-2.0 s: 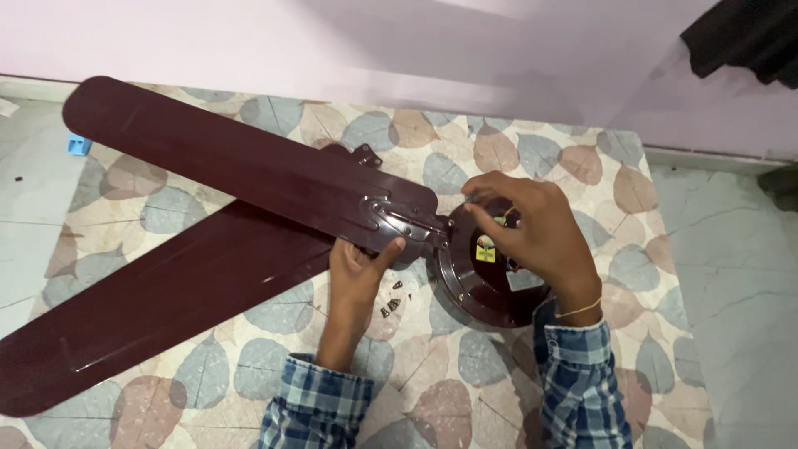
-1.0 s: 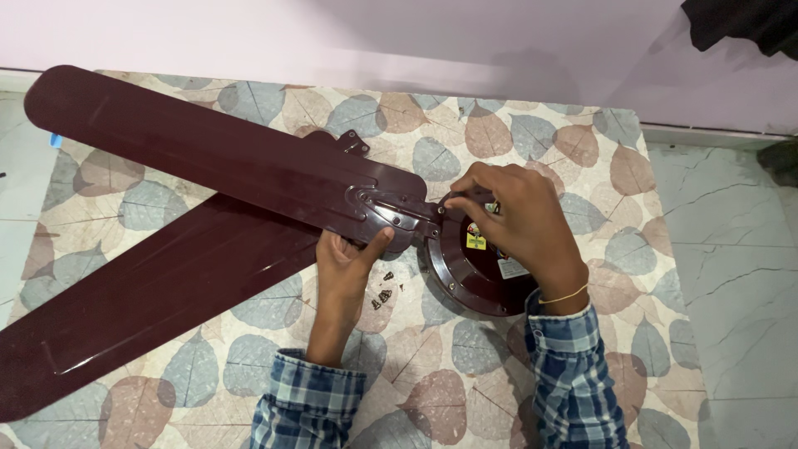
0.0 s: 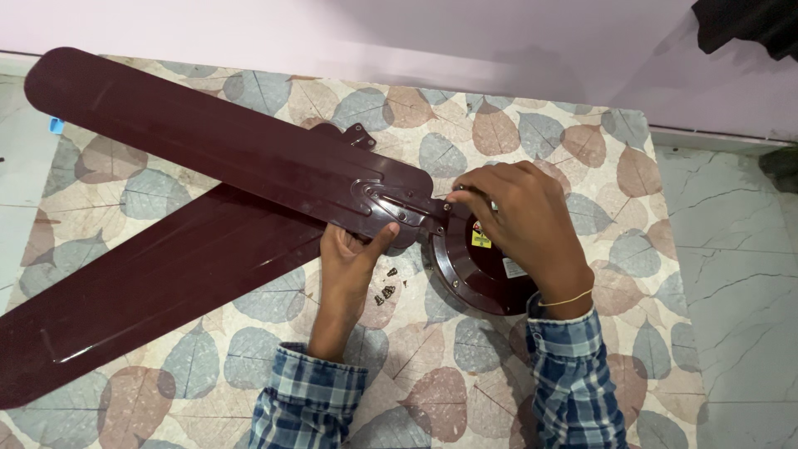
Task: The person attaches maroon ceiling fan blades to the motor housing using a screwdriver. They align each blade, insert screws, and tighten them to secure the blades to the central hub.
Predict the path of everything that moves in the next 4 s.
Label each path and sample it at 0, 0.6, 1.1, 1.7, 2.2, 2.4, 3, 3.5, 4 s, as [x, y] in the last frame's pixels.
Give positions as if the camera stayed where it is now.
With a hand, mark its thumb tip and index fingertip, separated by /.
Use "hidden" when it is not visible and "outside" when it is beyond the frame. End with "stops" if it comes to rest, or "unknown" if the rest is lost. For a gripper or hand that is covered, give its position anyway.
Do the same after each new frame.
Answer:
right hand: [448, 197]/[459, 191] [453, 201]/[453, 190] [458, 201]/[451, 189] [438, 208]/[457, 193] [442, 209]/[460, 197] [444, 215]/[451, 199] [471, 203]/[462, 188] [461, 210]/[456, 195] [474, 219]/[475, 208]

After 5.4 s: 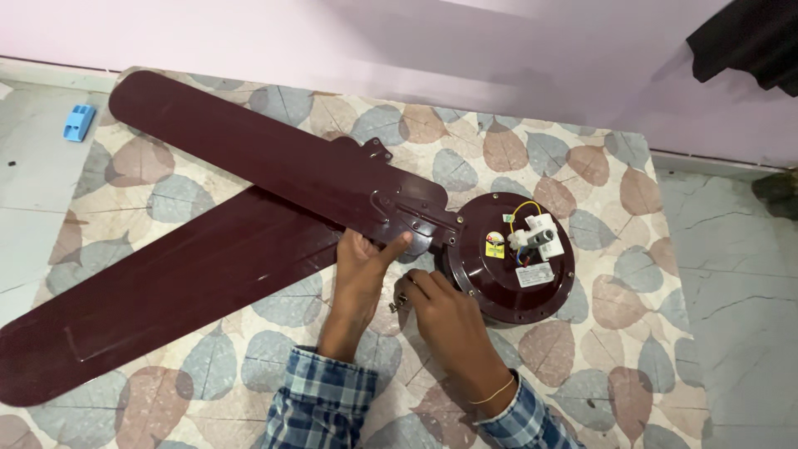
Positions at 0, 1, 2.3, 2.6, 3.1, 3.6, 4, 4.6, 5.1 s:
maroon fan blade: [282, 162] [268, 156] stops
small metal screw: [401, 297] [457, 236] [453, 237] hidden hidden hidden hidden hidden hidden
right hand: [416, 302]/[403, 279] [478, 240]/[464, 231] [472, 248]/[464, 237] [472, 251]/[465, 230] [467, 254]/[453, 231] [456, 246]/[456, 235] [472, 256]/[456, 233] [472, 249]/[464, 236] [448, 247]/[454, 232]

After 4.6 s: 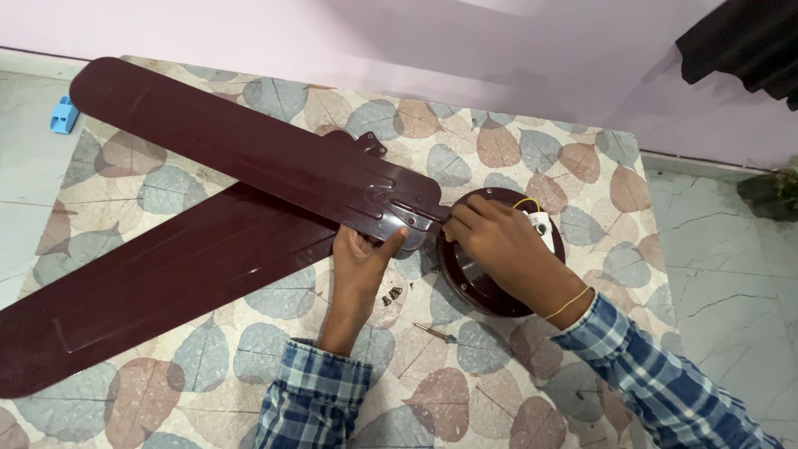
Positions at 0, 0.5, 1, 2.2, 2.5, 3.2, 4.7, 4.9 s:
maroon fan blade: [258, 152] [257, 151] [259, 153] [264, 150] [267, 149] [281, 149] stops
right hand: [464, 241]/[457, 228] [440, 239]/[446, 224] [438, 343]/[444, 321] [488, 230]/[472, 212] [482, 229]/[459, 208] [464, 215]/[468, 206] [463, 213]/[475, 205] [471, 211]/[473, 205]

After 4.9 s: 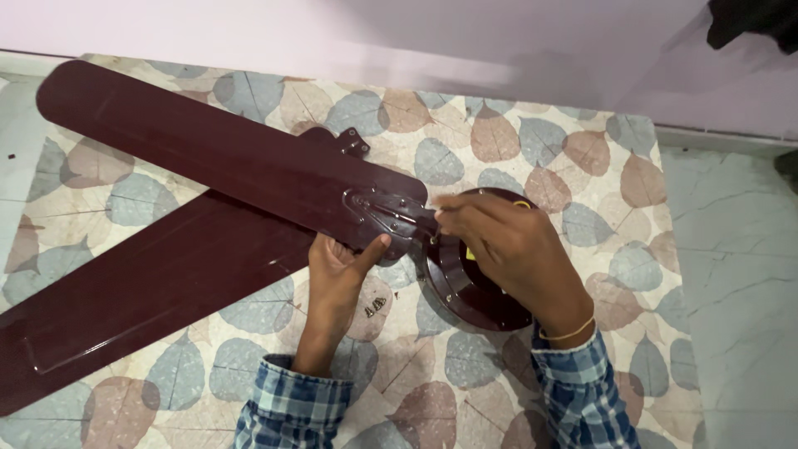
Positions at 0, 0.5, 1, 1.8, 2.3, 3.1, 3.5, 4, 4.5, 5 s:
right hand: [445, 229]/[449, 222] [435, 241]/[451, 227] [435, 247]/[454, 235] [458, 235]/[439, 222] [439, 238]/[443, 222] [443, 235]/[452, 220] [435, 237]/[449, 228] [428, 236]/[446, 227] [444, 237]/[439, 223] [446, 237]/[434, 219]

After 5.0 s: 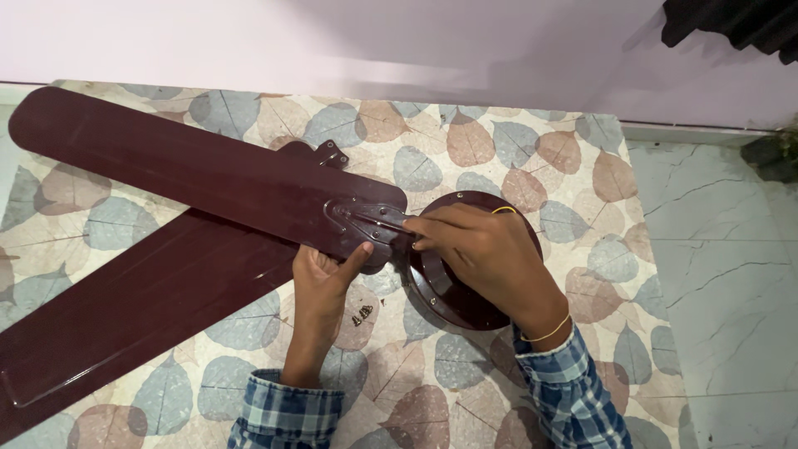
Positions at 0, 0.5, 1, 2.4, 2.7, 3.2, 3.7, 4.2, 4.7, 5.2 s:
right hand: [424, 238]/[411, 222] [427, 242]/[408, 233] [421, 239]/[422, 226] [419, 243]/[393, 233] [422, 244]/[397, 242] [413, 244]/[409, 235] [399, 244]/[401, 234] [396, 234]/[419, 237] [400, 235]/[402, 227] [404, 251]/[393, 237]

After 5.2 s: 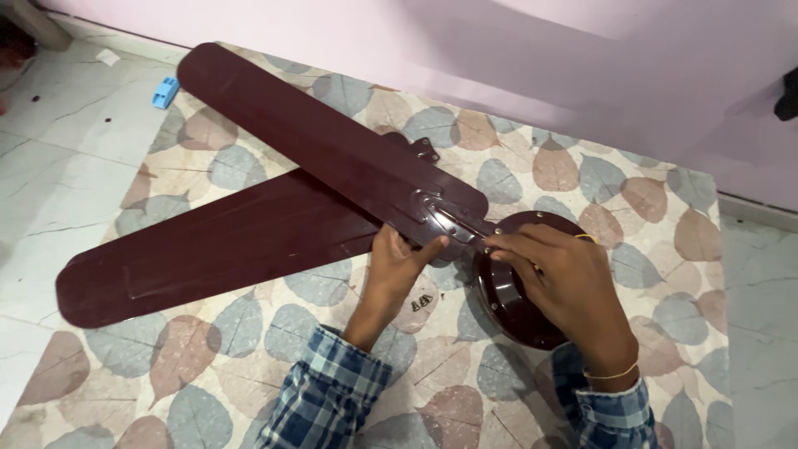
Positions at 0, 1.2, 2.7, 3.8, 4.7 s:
maroon fan blade: [334, 150] [329, 149] [324, 141] [446, 106] [640, 167]
left hand: [446, 239]/[427, 208] [445, 242]/[427, 211] [428, 241]/[417, 192] [445, 250]/[450, 201] [447, 252]/[475, 223]
right hand: [498, 252]/[488, 237] [497, 254]/[499, 240] [456, 363]/[471, 344] [547, 291]/[600, 262] [489, 305]/[560, 278]

